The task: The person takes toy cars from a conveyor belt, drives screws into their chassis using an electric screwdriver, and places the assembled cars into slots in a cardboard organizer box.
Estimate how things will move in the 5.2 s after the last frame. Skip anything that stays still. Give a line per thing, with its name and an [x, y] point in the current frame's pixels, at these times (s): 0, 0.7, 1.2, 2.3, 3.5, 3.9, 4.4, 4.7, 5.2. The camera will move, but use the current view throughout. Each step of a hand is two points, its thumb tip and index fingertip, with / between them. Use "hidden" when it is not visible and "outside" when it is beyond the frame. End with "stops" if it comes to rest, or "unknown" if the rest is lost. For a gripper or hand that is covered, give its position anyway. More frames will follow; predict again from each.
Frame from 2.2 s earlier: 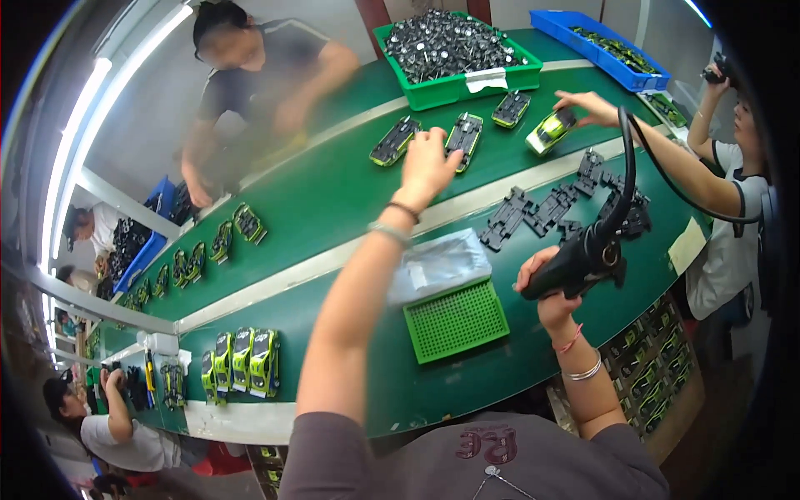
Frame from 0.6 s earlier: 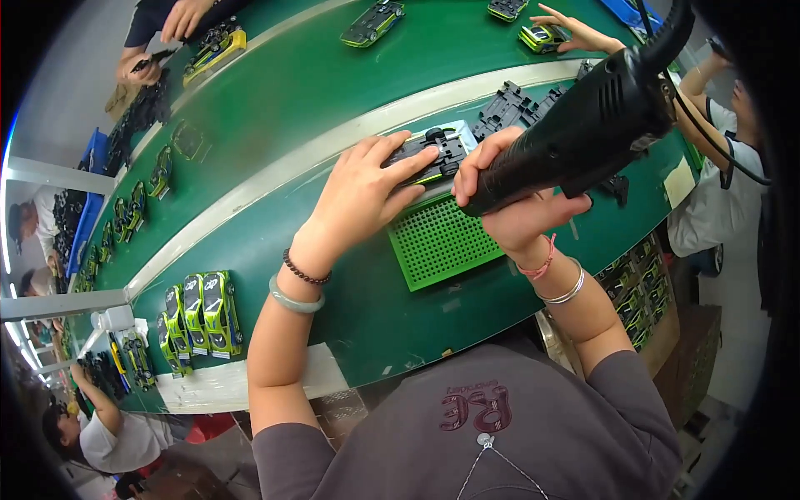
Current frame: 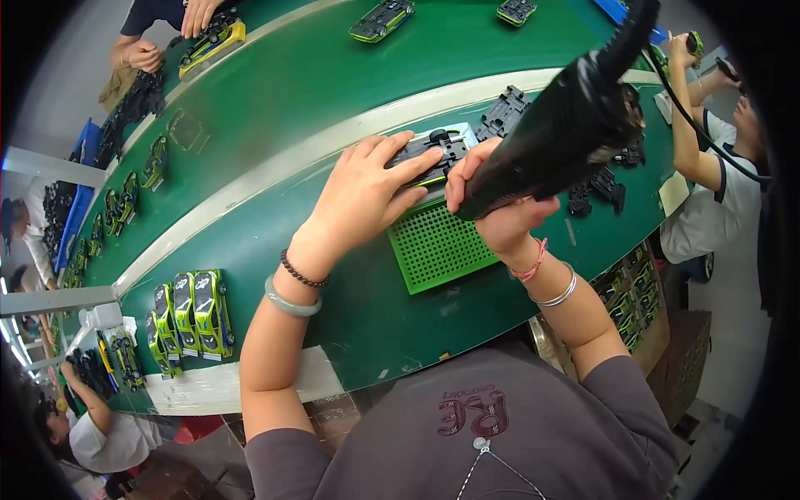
black electric screwdriver: [550, 140] [591, 71] [592, 138] [625, 130] [523, 46] [569, 132] [547, 131] [529, 119] [434, 34]
lime and black toy car: [428, 160] [434, 160] [431, 159] [429, 161] [430, 159] [423, 160] [425, 161] [415, 166] [405, 177]
left hand: [420, 191]/[438, 153] [419, 192]/[439, 154] [418, 191]/[438, 154] [417, 192]/[437, 154] [416, 190]/[436, 151] [420, 191]/[439, 155] [421, 191]/[438, 156] [411, 203]/[416, 139] [376, 205]/[363, 158]
right hand: [570, 213]/[466, 161] [635, 143]/[508, 79] [632, 204]/[506, 143] [661, 209]/[529, 119] [552, 77]/[465, 89] [605, 202]/[480, 146] [573, 192]/[467, 151] [559, 191]/[458, 148] [512, 125]/[356, 102]

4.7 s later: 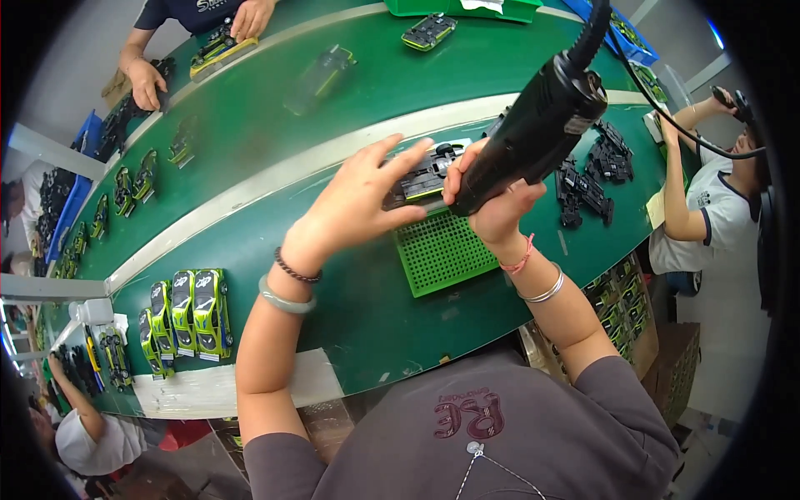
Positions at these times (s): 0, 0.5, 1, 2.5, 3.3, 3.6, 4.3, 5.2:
black electric screwdriver: [531, 135] [435, 47] [342, 74] [607, 162] [598, 165] [542, 174] [602, 225] [602, 225]
lime and black toy car: [425, 175] [415, 185] [414, 178] [293, 84] [241, 96] stops
lime and black toy car: [184, 141] [184, 141] [184, 141] [184, 141] [182, 174] [227, 172] [427, 162] [433, 162]
left hand: [417, 211]/[425, 151] [382, 212]/[372, 167] [380, 215]/[372, 172] [298, 55]/[291, 51] [177, 187]/[178, 157] [194, 170]/[230, 142] [415, 157]/[416, 132] [420, 175]/[402, 136]
right hand: [557, 197]/[465, 160] [524, 137]/[381, 111] [425, 127]/[355, 134] [610, 208]/[543, 175] [598, 196]/[540, 167] [536, 205]/[553, 207] [429, 156]/[416, 129] [463, 138]/[456, 129]

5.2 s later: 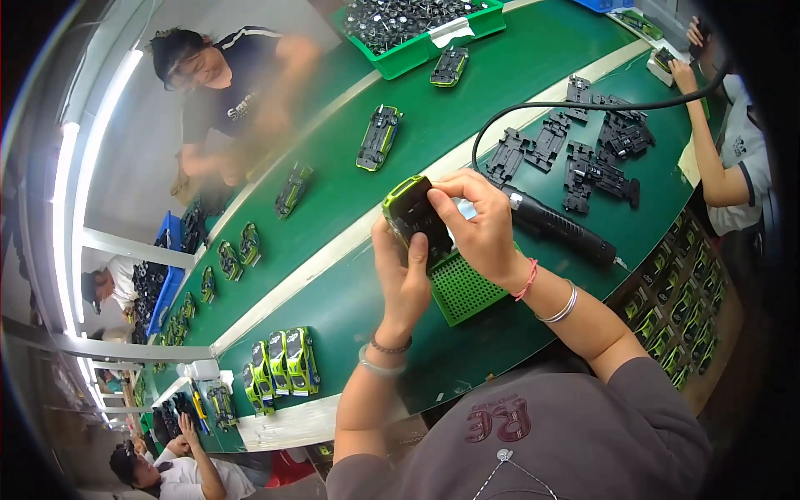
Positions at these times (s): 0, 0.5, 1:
lime and black toy car: [419, 222] [402, 224] [396, 228]
left hand: [419, 232]/[400, 205] [375, 218]/[400, 196] [349, 223]/[398, 199]
right hand: [439, 193]/[434, 187] [455, 242]/[435, 202] [467, 231]/[440, 193]

